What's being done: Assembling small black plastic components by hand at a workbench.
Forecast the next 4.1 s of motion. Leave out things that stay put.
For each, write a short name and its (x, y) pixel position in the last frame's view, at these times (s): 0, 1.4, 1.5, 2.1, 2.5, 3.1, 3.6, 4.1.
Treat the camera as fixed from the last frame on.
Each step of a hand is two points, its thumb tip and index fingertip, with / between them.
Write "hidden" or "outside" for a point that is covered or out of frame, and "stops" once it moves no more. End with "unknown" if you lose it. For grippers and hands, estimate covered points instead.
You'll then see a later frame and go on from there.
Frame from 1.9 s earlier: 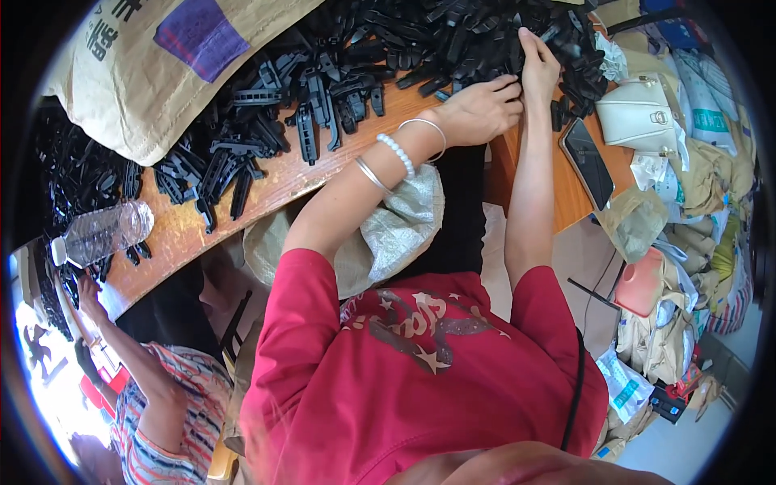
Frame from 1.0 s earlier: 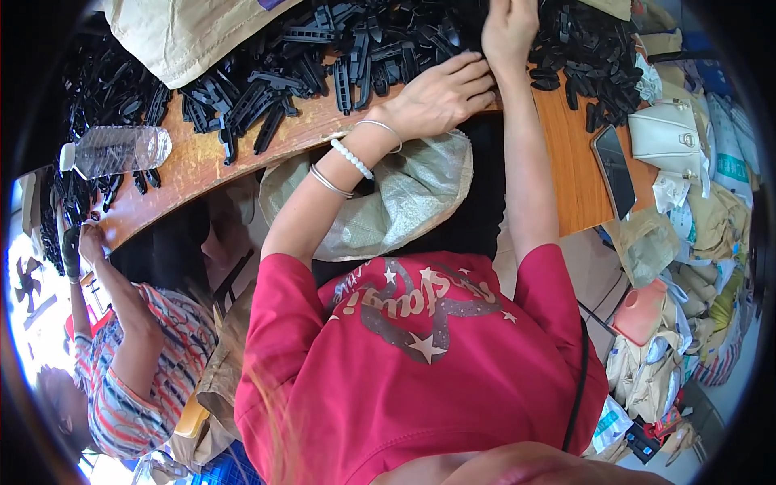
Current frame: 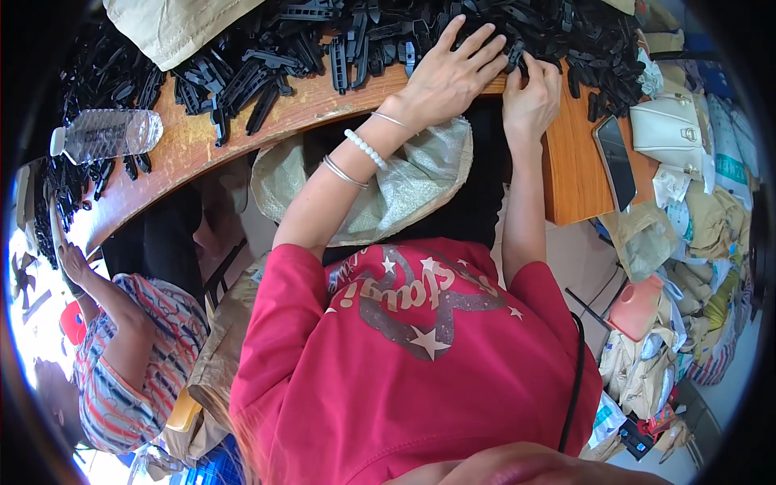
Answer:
black plastic clip body: hidden (350, 71) (345, 73) (383, 113) (393, 131) hidden hidden hidden
short black plastic clip lever: (515, 56) (393, 128) (394, 127) (402, 121) (394, 142) hidden hidden hidden
short black plastic clip lever: hidden hidden hidden hidden hidden (442, 80) (433, 79) (425, 85)
left hand: (478, 78)/(502, 58) (337, 82)/(340, 66) (340, 83)/(338, 68) (387, 137)/(390, 113) (393, 155)/(390, 123) (411, 136)/(423, 112) (411, 98)/(408, 84) (364, 50)/(344, 51)
right hand: (515, 69)/(524, 54) (410, 133)/(399, 113) (411, 133)/(400, 114) (411, 136)/(405, 115) (407, 149)/(405, 117) (449, 92)/(442, 76) (443, 89)/(437, 75) (446, 97)/(443, 85)

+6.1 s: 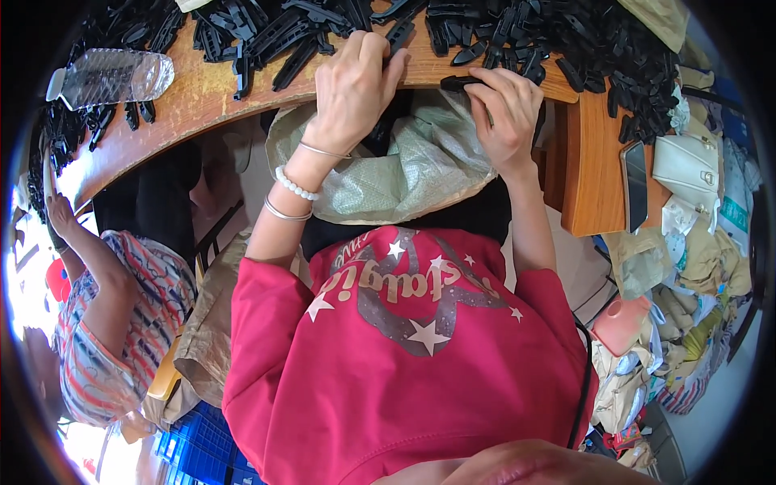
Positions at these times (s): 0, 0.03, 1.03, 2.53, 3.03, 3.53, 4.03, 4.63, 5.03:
black plastic clip body: (398, 35) (399, 36) (457, 101) hidden hidden hidden hidden hidden hidden
short black plastic clip lever: (460, 82) (461, 82) (453, 119) hidden hidden hidden hidden hidden hidden
black plastic clip body: hidden hidden hidden (440, 51) (445, 69) (424, 113) hidden hidden hidden
short black plastic clip lever: hidden hidden hidden (449, 80) (442, 85) (431, 122) hidden hidden hidden
short black plastic clip lever: hidden hidden hidden hidden hidden (468, 54) (466, 67) (450, 85) (444, 82)
left hand: (409, 59)/(385, 54) (408, 58)/(384, 54) (443, 132)/(450, 98) (411, 48)/(419, 48) (449, 110)/(439, 76) (425, 142)/(424, 110) outside (421, 51)/(426, 48) (452, 101)/(438, 61)
right hand: (470, 95)/(471, 89) (471, 95)/(472, 89) (459, 127)/(476, 84) (473, 84)/(463, 58) (469, 96)/(469, 76) (456, 114)/(460, 97) (447, 67)/(464, 53) (459, 92)/(465, 72) (462, 89)/(470, 69)

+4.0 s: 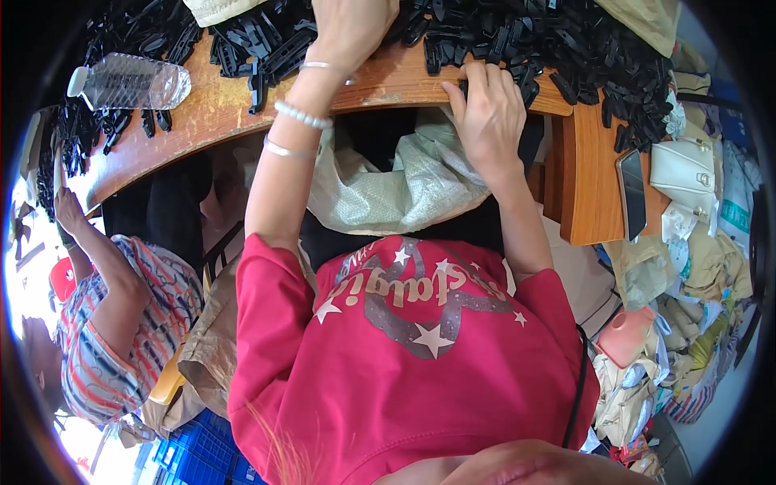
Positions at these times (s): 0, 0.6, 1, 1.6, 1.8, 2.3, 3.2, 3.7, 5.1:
black plastic clip body: hidden (430, 76) (429, 86) (440, 102) (410, 125) hidden hidden hidden hidden
short black plastic clip lever: (466, 85) (449, 102) (444, 98) (439, 114) (417, 133) hidden hidden hidden hidden
short black plastic clip lever: hidden hidden (427, 54) (427, 54) (427, 54) (423, 65) (436, 93) (428, 86) hidden
left hand: outside (423, 70)/(427, 67) (452, 116)/(439, 79) (435, 132)/(441, 94) (423, 156)/(420, 118) (395, 34)/(389, 30) (404, 57)/(419, 60) (428, 101)/(432, 65) (403, 19)/(396, 10)
right hand: (448, 85)/(464, 71) (458, 108)/(463, 89) (462, 105)/(469, 86) (453, 119)/(462, 86) (442, 116)/(443, 102) (409, 85)/(435, 79) (450, 91)/(445, 73) (446, 97)/(449, 68) (470, 58)/(483, 30)

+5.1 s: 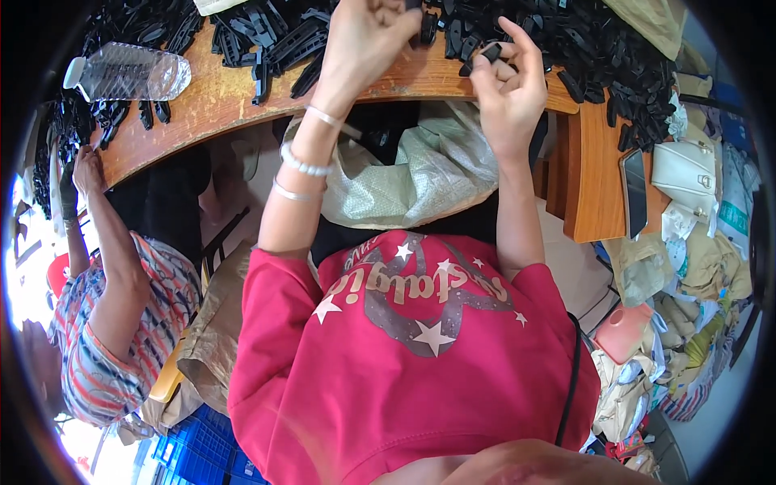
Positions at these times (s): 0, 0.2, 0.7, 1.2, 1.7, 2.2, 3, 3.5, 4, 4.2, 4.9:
black plastic clip body: (413, 15) (418, 66) (450, 63) (434, 95) hidden hidden hidden hidden hidden hidden hidden
short black plastic clip lever: (483, 58) (467, 63) (446, 87) (441, 104) hidden hidden hidden hidden hidden hidden hidden
black plastic clip body: hidden hidden hidden hidden hidden hidden (452, 68) (457, 100) (467, 99) (468, 106) hidden
short black plastic clip lever: hidden hidden hidden hidden hidden hidden (536, 71) (573, 95) (475, 111) (470, 121) hidden
left hand: (413, 13)/(406, 4) (411, 57)/(413, 52) (434, 74)/(439, 71) (444, 120)/(439, 88) (412, 76)/(404, 68) outside (454, 85)/(436, 78) (446, 82)/(459, 84) (477, 128)/(471, 92) (465, 135)/(466, 96) (332, 28)/(343, 14)
right hand: (481, 55)/(494, 28) (485, 59)/(477, 45) (465, 95)/(459, 80) (453, 105)/(463, 78) (504, 92)/(524, 98) (498, 88)/(518, 84) (518, 74)/(540, 79) (570, 95)/(575, 84) (481, 119)/(487, 101) (476, 125)/(488, 90) (534, 89)/(549, 88)

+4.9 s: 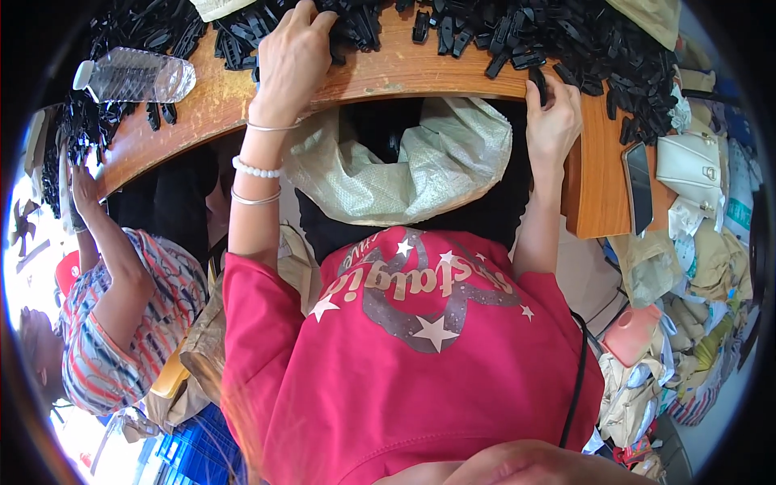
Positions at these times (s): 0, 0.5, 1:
black plastic clip body: hidden (335, 16) (414, 67)
short black plastic clip lever: (538, 85) (448, 64) (424, 83)
left hand: (324, 29)/(334, 16) (329, 33)/(324, 21) (421, 102)/(418, 66)
right hand: (530, 81)/(546, 80) (460, 70)/(459, 56) (435, 81)/(439, 76)

